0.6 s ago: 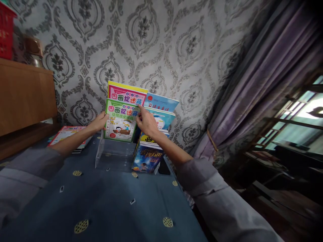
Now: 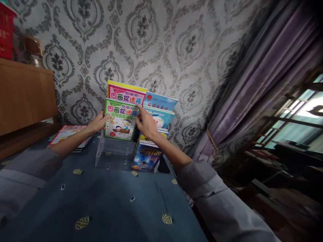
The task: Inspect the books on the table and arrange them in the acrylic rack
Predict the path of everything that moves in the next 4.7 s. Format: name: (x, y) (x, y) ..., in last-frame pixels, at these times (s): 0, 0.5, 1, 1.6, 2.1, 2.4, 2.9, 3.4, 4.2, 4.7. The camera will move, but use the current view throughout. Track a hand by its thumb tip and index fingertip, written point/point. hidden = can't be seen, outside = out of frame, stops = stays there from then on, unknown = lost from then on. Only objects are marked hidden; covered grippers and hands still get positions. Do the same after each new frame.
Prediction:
red-bordered picture book: (70, 135) (70, 135) (70, 135) (70, 135) (70, 135) (70, 135) (70, 135) (70, 135) (67, 132) (70, 144)
left hand: (110, 115)/(109, 116) (110, 115)/(110, 114) (109, 115)/(109, 114) (86, 146)/(83, 136) (77, 145)/(79, 140) unknown
right hand: (137, 118)/(135, 103) (136, 122)/(133, 105) (135, 124)/(133, 106) (125, 157)/(118, 142) (118, 192)/(115, 177) (119, 191)/(117, 179) (119, 190)/(118, 180) (118, 189)/(117, 181) (118, 189)/(116, 183) (118, 188)/(115, 183)

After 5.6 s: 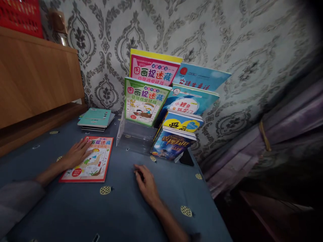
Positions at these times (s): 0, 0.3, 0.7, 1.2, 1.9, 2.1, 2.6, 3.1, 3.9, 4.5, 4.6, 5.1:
red-bordered picture book: (89, 159) (88, 173) (110, 190) (128, 196) (127, 195) (127, 195) (128, 195) (128, 196) (128, 195) (129, 194) stops
left hand: (91, 151)/(92, 142) (91, 162)/(93, 150) (113, 174)/(113, 161) (127, 169)/(129, 167) (127, 169)/(131, 164) (128, 169)/(131, 163) (128, 170)/(131, 162) (132, 171)/(137, 164) (146, 175)/(154, 170) (144, 183)/(154, 184) (143, 189)/(155, 192) (138, 225)/(152, 231)
right hand: (136, 172)/(132, 167) (137, 173)/(132, 167) (138, 173)/(135, 165) (132, 175)/(128, 162) (145, 178)/(145, 165) (145, 178)/(145, 166) (149, 176)/(147, 164) (154, 172)/(152, 160) (158, 169)/(154, 159) (154, 171)/(151, 163) (154, 172)/(151, 164) (152, 175)/(150, 166)

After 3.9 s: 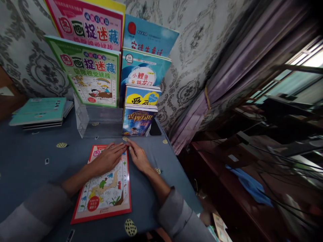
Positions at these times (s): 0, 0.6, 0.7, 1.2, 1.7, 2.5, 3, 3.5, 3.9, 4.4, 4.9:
left hand: (120, 156)/(128, 149) (119, 163)/(129, 161) (118, 169)/(130, 167) (115, 200)/(128, 199) (90, 154)/(101, 149) (91, 155)/(100, 150) (92, 155)/(99, 150) (95, 156)/(99, 150) (98, 158)/(106, 151) (121, 155)/(127, 149) (128, 194)/(137, 182)
right hand: (129, 147)/(125, 139) (127, 150)/(124, 143) (127, 151)/(124, 144) (126, 154)/(123, 146) (96, 166)/(90, 160) (76, 232)/(66, 223) (92, 221)/(83, 209) (124, 224)/(111, 214) (127, 225)/(115, 214) (127, 221)/(115, 214) (127, 220)/(114, 216)

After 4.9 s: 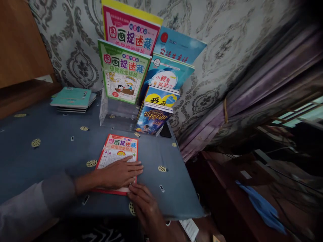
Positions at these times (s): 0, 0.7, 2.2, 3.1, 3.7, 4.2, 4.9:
red-bordered picture book: (117, 163) (116, 164) (126, 132) (120, 163) (119, 163) (119, 165) (121, 163)
left hand: (136, 180)/(144, 173) (125, 156)/(130, 149) (110, 128)/(116, 126) (106, 156)/(114, 149) (118, 144)/(121, 138) (134, 146)/(140, 142) (133, 146)/(142, 142)
right hand: (132, 200)/(124, 192) (131, 200)/(124, 195) (144, 144)/(140, 141) (135, 155)/(132, 151) (134, 155)/(132, 147) (134, 155)/(133, 147) (137, 154)/(134, 146)

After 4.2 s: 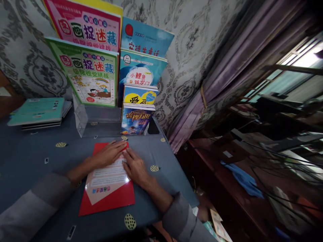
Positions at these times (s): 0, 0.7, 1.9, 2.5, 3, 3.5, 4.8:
red-bordered picture book: (108, 177) (109, 175) (108, 173) (109, 173) (110, 172) (109, 174) (107, 214)
left hand: (121, 152)/(128, 146) (121, 152)/(130, 145) (123, 167)/(131, 161) (111, 174)/(121, 164) (96, 154)/(103, 146) (95, 154)/(103, 147) (92, 188)/(102, 174)
right hand: (123, 163)/(121, 153) (126, 160)/(122, 152) (128, 151)/(123, 145) (126, 153)/(124, 146) (94, 171)/(89, 162) (77, 227)/(73, 206) outside/(116, 235)

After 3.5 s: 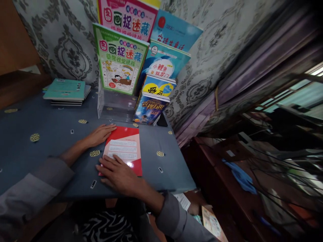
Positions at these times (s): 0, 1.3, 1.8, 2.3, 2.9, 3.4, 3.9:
red-bordered picture book: (122, 151) (121, 178) (127, 151) (122, 134) (123, 134) (122, 130) (121, 130)
left hand: (111, 133)/(117, 129) (109, 158)/(117, 149) unknown
right hand: (99, 181)/(96, 167) (135, 209)/(131, 190) (141, 154)/(144, 137) (129, 130)/(127, 122) (131, 132)/(128, 124) (132, 131)/(130, 121) (130, 132)/(128, 125)

